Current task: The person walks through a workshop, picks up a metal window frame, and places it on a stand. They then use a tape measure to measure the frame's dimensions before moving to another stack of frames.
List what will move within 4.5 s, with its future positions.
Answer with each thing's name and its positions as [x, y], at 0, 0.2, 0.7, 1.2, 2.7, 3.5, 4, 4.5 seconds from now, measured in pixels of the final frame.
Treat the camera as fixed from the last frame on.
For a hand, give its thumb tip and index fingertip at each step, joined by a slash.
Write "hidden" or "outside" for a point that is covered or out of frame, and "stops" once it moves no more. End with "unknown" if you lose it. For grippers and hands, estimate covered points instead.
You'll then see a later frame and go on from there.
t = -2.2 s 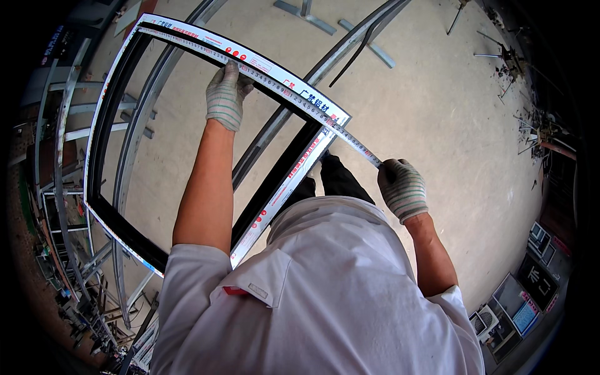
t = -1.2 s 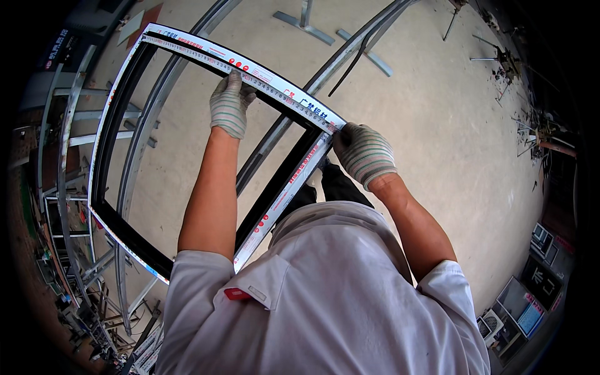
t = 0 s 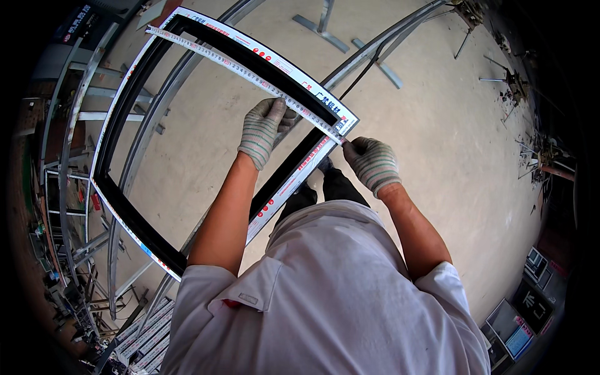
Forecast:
tape measure with extended blade: [261, 82] [258, 79] [278, 60] [282, 68] [478, 161] [505, 209] [515, 214] [516, 234]
left hand: [283, 100]/[289, 106] [299, 138]/[298, 135] [311, 176]/[301, 151] [309, 172]/[297, 150] [432, 116]/[426, 109] [492, 148]/[487, 145] [517, 167]/[514, 165] [529, 194]/[527, 192]
right hand: [348, 146]/[353, 151] [349, 148]/[352, 154] [356, 156]/[358, 164] [372, 166]/[373, 173] [465, 209]/[457, 213] [490, 226]/[485, 226] [507, 228]/[503, 229] [510, 241]/[507, 241]

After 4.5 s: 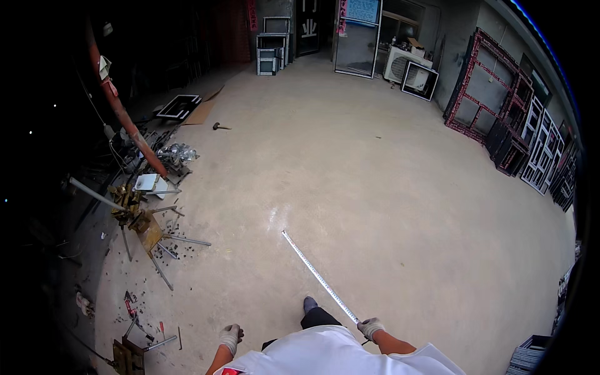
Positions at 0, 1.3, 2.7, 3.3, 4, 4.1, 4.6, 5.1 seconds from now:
tape measure with extended blade: [322, 280] [273, 107] [235, 67] [229, 66] [224, 54] [222, 52] [223, 54] [211, 54]
left hand: [236, 326]/[238, 328] [227, 158]/[229, 164] [212, 96]/[214, 96] [202, 76]/[204, 76] [214, 70]/[216, 70] [216, 67]/[217, 67] [208, 62]/[209, 62] [199, 58]/[200, 59]
right hand: [357, 324]/[361, 327] [298, 119]/[300, 122] [252, 66]/[254, 66] [243, 61]/[244, 61] [238, 50]/[240, 49] [237, 48]/[238, 46] [236, 50]/[238, 49] [224, 49]/[226, 49]

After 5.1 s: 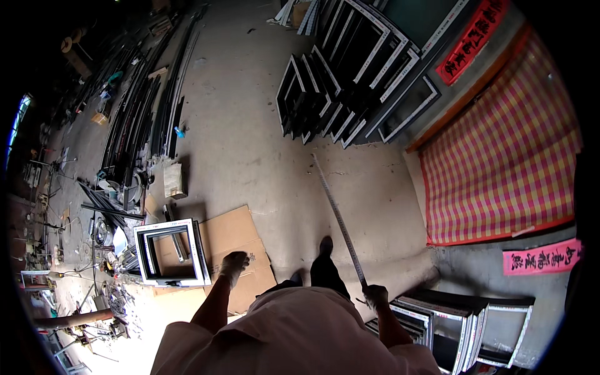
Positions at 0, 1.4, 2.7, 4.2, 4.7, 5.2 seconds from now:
tape measure with extended blade: [341, 225] [298, 96] [296, 81] [288, 81] [288, 76] [299, 62]
bunch of small black window frames with white film: [302, 101] [302, 101] [298, 114] [284, 112] [280, 114] [279, 113]
left hand: [245, 255]/[247, 257] [238, 98]/[239, 103] [307, 69]/[313, 66] [291, 73]/[300, 67] stops
right hand: [363, 287]/[362, 294] [318, 125]/[319, 131] [275, 89]/[274, 91] [262, 94]/[261, 96] [269, 90]/[267, 91] [298, 79]/[297, 82]

